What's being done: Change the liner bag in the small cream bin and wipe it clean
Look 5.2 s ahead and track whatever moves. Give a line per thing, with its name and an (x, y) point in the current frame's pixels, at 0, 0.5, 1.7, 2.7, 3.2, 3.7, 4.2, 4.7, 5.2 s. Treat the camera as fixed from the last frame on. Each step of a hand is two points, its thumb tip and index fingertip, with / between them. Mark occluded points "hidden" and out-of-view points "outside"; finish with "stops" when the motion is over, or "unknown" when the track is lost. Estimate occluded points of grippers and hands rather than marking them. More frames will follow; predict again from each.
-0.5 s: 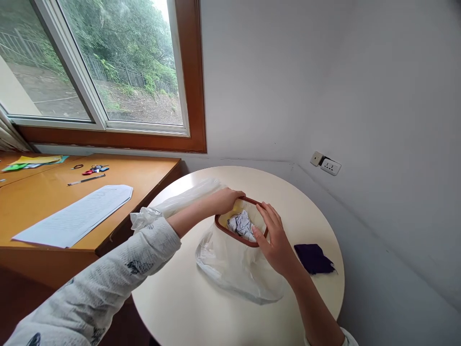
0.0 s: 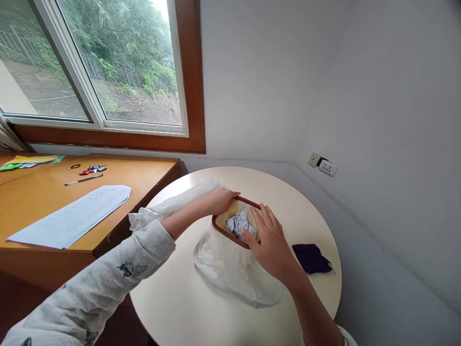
small cream bin with brown rim and plastic liner: (238, 245) (238, 247) (232, 238) (224, 199) (223, 194) stops
folded purple cloth: (311, 259) (311, 259) (306, 256) (222, 254) (206, 235) (198, 235) stops
right hand: (245, 229)/(253, 208) (245, 231)/(251, 210) (299, 255)/(307, 244) (221, 278)/(217, 255) (193, 253)/(193, 238) (210, 250)/(203, 242) (261, 272)/(253, 260) (265, 269)/(257, 262) (263, 270)/(254, 265)

